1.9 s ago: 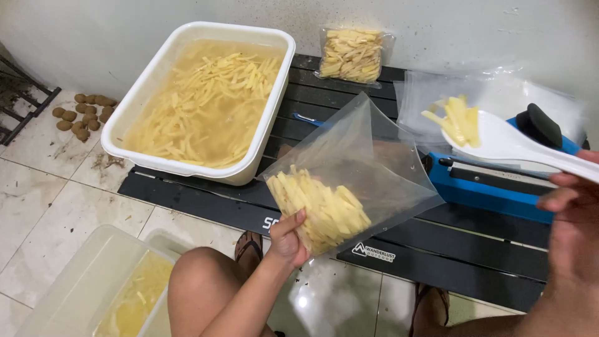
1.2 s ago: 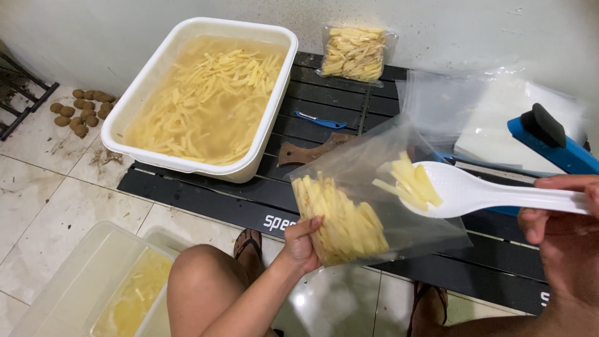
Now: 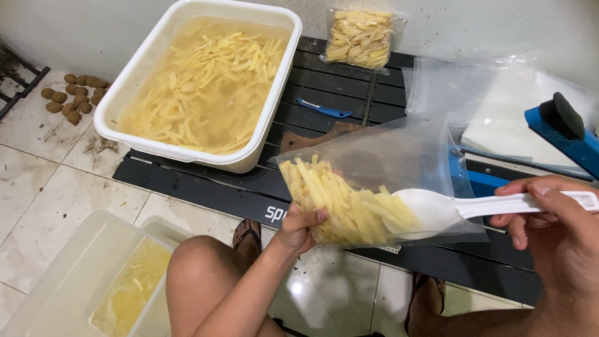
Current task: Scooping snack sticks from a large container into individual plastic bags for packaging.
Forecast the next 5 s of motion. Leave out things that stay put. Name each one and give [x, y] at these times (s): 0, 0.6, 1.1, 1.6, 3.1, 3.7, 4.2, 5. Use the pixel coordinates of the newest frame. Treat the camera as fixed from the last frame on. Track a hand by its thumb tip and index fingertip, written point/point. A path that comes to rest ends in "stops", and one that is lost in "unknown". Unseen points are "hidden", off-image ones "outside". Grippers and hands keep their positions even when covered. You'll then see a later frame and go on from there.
clear plastic bag partly filled with potato sticks: [379, 187] [380, 192] [380, 193] [381, 198] [374, 194] [384, 200] [380, 197] [385, 200]
white plastic rice spoon: [473, 207] [478, 218] [481, 219] [479, 239] [471, 236] [477, 243] [478, 224] [488, 223]
spoonful of yellow potato sticks: [391, 210] [399, 217] [398, 216] [390, 224] hidden hidden hidden hidden
left hand: [325, 215]/[329, 179] [331, 217]/[337, 177] [330, 219]/[334, 181] [332, 222]/[336, 184] [327, 216]/[331, 176] [331, 215]/[343, 180] [332, 216]/[340, 178] [343, 225]/[344, 184]
right hand: [535, 189]/[517, 198] [536, 186]/[507, 200] [553, 191]/[530, 200] [520, 218]/[486, 226] [534, 266]/[493, 241] [541, 275]/[512, 248] [557, 256]/[528, 233] [518, 224]/[503, 218]

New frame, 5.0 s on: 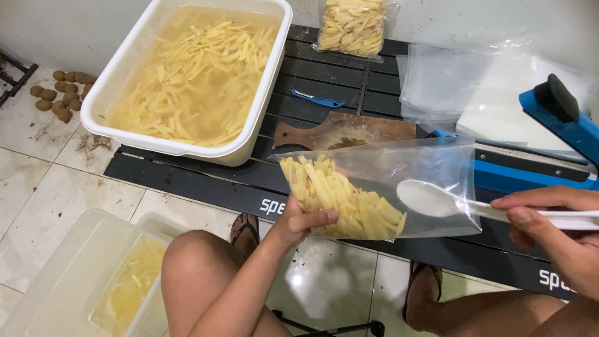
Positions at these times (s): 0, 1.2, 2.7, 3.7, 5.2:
clear plastic bag partly filled with potato sticks: [379, 189] [384, 197] [378, 185] [390, 198] [376, 184]
white plastic rice spoon: [482, 209] [475, 223] [463, 221] [448, 218] [484, 194]
left hand: [337, 215]/[338, 174] [329, 214]/[339, 180] [331, 207]/[341, 172] [337, 217]/[350, 179] [333, 217]/[337, 172]
right hand: [511, 209]/[497, 203] [534, 226]/[499, 213] [499, 211]/[476, 212] [472, 237]/[455, 217] [545, 195]/[526, 189]

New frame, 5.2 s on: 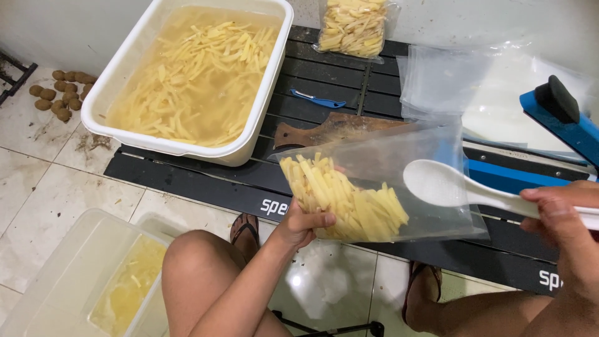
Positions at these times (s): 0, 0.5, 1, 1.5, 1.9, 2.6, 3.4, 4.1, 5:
clear plastic bag partly filled with potato sticks: [379, 184] [371, 180] [374, 192] [368, 183] [366, 179] [370, 174] [365, 169] [366, 173] [385, 195]
white plastic rice spoon: [487, 195] [479, 212] [468, 204] [471, 190] [461, 179] [463, 180] [458, 196] [485, 212] [466, 202]
left hand: [336, 218]/[339, 172] [339, 217]/[338, 168] [338, 225]/[340, 181] [336, 218]/[337, 180] [334, 216]/[331, 174] [337, 216]/[333, 175] [324, 206]/[319, 164] [324, 206]/[325, 167] [338, 217]/[342, 172]
right hand: [548, 196]/[529, 191] [521, 228]/[504, 217] [502, 209]/[484, 200] [532, 201]/[507, 188] [492, 167]/[481, 157] [484, 181]/[470, 167] [480, 196]/[462, 180] [583, 215]/[532, 205] [508, 200]/[477, 190]

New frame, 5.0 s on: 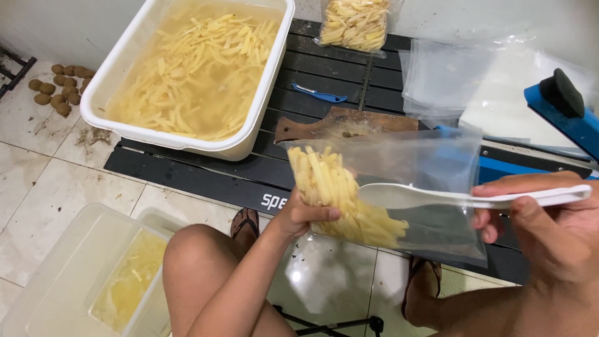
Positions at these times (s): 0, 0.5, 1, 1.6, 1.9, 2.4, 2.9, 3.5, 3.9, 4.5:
clear plastic bag partly filled with potato sticks: [386, 192] [395, 206] [379, 182] [375, 183] [371, 185] [373, 195] [370, 185] [360, 175] stops
white plastic rice spoon: [468, 199] [452, 203] [478, 186] [476, 194] [471, 200] [448, 202] [458, 194] [467, 191] [462, 196] [436, 192]
left hand: [338, 214]/[342, 169] [343, 219]/[353, 179] [336, 214]/[337, 173] [335, 214]/[334, 179] [331, 217]/[345, 177] [326, 218]/[341, 178] [328, 213]/[335, 172] [319, 206]/[318, 166] stops
right hand: [510, 199]/[479, 188] [496, 196]/[466, 189] [575, 169]/[528, 169] [584, 198]/[522, 194] [554, 182]/[522, 170] [494, 193]/[481, 179] [514, 188]/[502, 176] [538, 187]/[525, 173] [547, 189]/[529, 175] [485, 188]/[477, 178]

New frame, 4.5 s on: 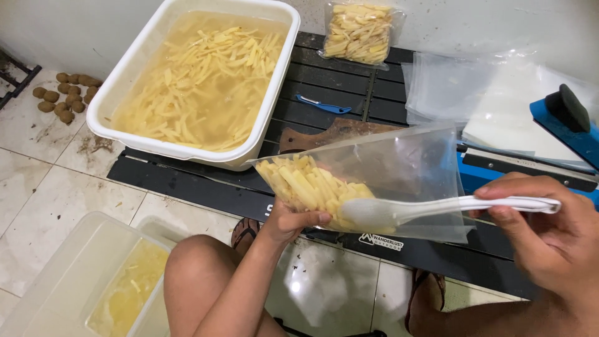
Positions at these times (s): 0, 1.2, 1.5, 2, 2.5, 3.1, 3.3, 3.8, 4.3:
clear plastic bag partly filled with potato sticks: [367, 183] [353, 167] [359, 158] [352, 152] [284, 136] outside outside [63, 158] [128, 95]
white plastic rice spoon: [445, 206] [470, 185] [457, 179] [460, 163] [512, 109] [266, 49] [226, 30] [242, 24] hidden
left hand: [327, 217]/[323, 173] [325, 209]/[317, 169] [327, 205]/[317, 165] [322, 206]/[306, 160] [252, 196]/[236, 153] outside outside outside/[55, 159] [71, 151]/[94, 139]
right hand: [494, 203]/[485, 192] [520, 175]/[513, 165] [508, 189]/[504, 185] [540, 174]/[516, 163] [557, 175]/[543, 147] [294, 75]/[292, 88] [246, 46]/[249, 43] [268, 17]/[267, 29] [253, 61]/[261, 65]

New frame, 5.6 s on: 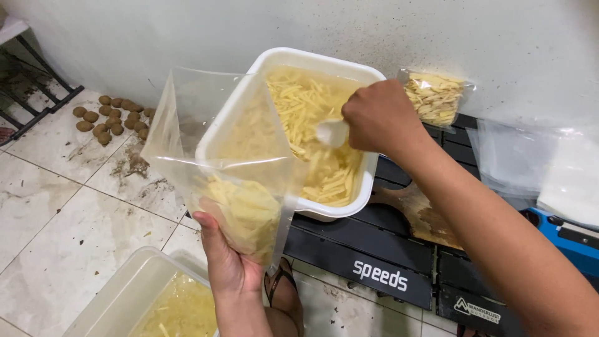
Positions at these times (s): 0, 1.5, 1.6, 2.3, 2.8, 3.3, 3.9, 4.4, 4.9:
clear plastic bag partly filled with potato sticks: [229, 164] [180, 165] [182, 163] [179, 162] [168, 167] [171, 164] [172, 165] [174, 164] [166, 163]
white plastic rice spoon: [337, 133] [327, 110] [336, 102] [333, 149] [322, 173] [330, 175] [342, 171] [344, 172] [348, 171]
left hand: [197, 217]/[219, 180] [178, 226]/[207, 188] [178, 227]/[207, 191] [190, 221]/[218, 188] [188, 222]/[216, 189] [186, 221]/[215, 192] [185, 224]/[214, 196] [187, 223]/[214, 199] [195, 217]/[223, 198]
right hand: [380, 129]/[372, 128] [354, 104]/[359, 106] [355, 95]/[362, 98] [362, 150]/[368, 154] [354, 186]/[347, 181] [354, 178]/[356, 180] [361, 173]/[362, 167] [366, 174]/[368, 171] [368, 175]/[369, 173]

